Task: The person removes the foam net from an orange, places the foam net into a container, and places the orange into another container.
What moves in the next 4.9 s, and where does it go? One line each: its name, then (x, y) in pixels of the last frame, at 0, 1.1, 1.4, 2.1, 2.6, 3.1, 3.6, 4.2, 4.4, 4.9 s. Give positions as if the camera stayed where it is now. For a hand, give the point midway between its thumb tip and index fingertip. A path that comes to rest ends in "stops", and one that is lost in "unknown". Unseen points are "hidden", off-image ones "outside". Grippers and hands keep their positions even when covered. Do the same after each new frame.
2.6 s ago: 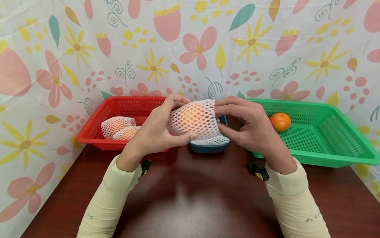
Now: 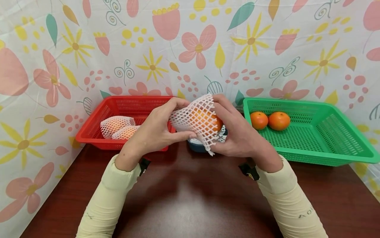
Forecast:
orange: (205, 122) (213, 122) (216, 122) (219, 120) (223, 118) (230, 112) (237, 106) (244, 100) (249, 97) (263, 89)
white foam net: (196, 121) (198, 119) (198, 118) (198, 115) (197, 113) (196, 111) (196, 107) (202, 106) (203, 107) (207, 112)
left hand: (199, 121) (198, 119) (198, 119) (194, 117) (192, 117) (190, 114) (191, 111) (197, 112) (199, 113) (206, 113)
right hand: (212, 129) (218, 126) (220, 125) (223, 122) (226, 119) (231, 114) (239, 108) (248, 102) (252, 98) (267, 88)

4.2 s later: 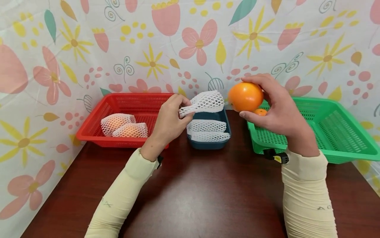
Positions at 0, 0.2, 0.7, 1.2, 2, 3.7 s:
orange: (246, 97) (250, 94) (265, 86) (280, 82) (299, 85) (306, 118)
white foam net: (203, 103) (204, 104) (208, 110) (208, 107) (210, 119) (210, 129)
left hand: (198, 110) (199, 111) (207, 111) (207, 108) (209, 114) (214, 131)
right hand: (250, 99) (254, 95) (270, 85) (285, 80) (302, 82) (310, 115)

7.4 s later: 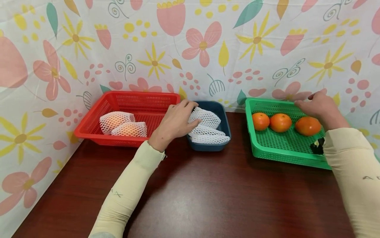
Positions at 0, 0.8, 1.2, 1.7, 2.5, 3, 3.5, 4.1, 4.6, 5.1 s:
left hand: (205, 114) (200, 111) (196, 110) (194, 111) (185, 109) (173, 108) (159, 105) (139, 100) (132, 108) (129, 118)

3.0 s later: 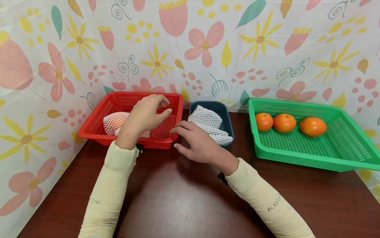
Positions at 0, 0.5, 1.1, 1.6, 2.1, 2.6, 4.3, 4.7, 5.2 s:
orange: (119, 122) (119, 122) (119, 122) (119, 122) (119, 122) (119, 122) (121, 122) (121, 119) (124, 115)
white foam net: (116, 122) (116, 122) (116, 122) (116, 122) (116, 122) (126, 124) (129, 125) (128, 123) (132, 118)
left hand: (176, 109) (161, 105) (141, 101) (135, 108) (132, 118) (132, 123) (134, 123) (135, 120) (137, 114)

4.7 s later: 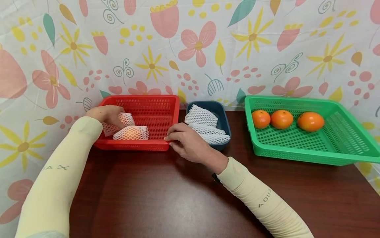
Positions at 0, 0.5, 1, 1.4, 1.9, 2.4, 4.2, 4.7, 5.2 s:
orange: (117, 122) (120, 117) (126, 114) (132, 113) (139, 113) (141, 111) (187, 141) (191, 145) (191, 142)
white foam net: (118, 122) (122, 118) (129, 115) (135, 114) (142, 113) (145, 111) (193, 141) (197, 145) (196, 142)
left hand: (132, 122) (134, 116) (139, 115) (144, 115) (150, 115) (152, 113) (203, 143) stops

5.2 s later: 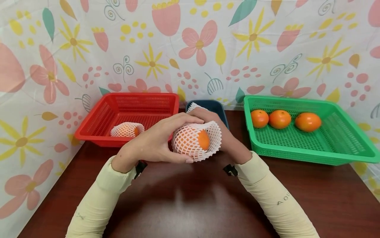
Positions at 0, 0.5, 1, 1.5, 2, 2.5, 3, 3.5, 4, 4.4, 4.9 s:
orange: (192, 141) (191, 138) (189, 132) (189, 131) (191, 130) (193, 130) (195, 129) (198, 129) (203, 126) (206, 126) (211, 123)
white foam net: (197, 141) (196, 138) (193, 133) (191, 132) (191, 130) (192, 129) (191, 129) (191, 127) (188, 124) (187, 123) (185, 121)
left hand: (205, 143) (203, 139) (201, 133) (201, 131) (201, 128) (202, 126) (202, 126) (201, 126) (199, 125) (197, 124) (194, 122)
right hand: (194, 125) (209, 114) (218, 117) (211, 125) (208, 132) (205, 135) (203, 138) (206, 136) (207, 131) (210, 129) (214, 125)

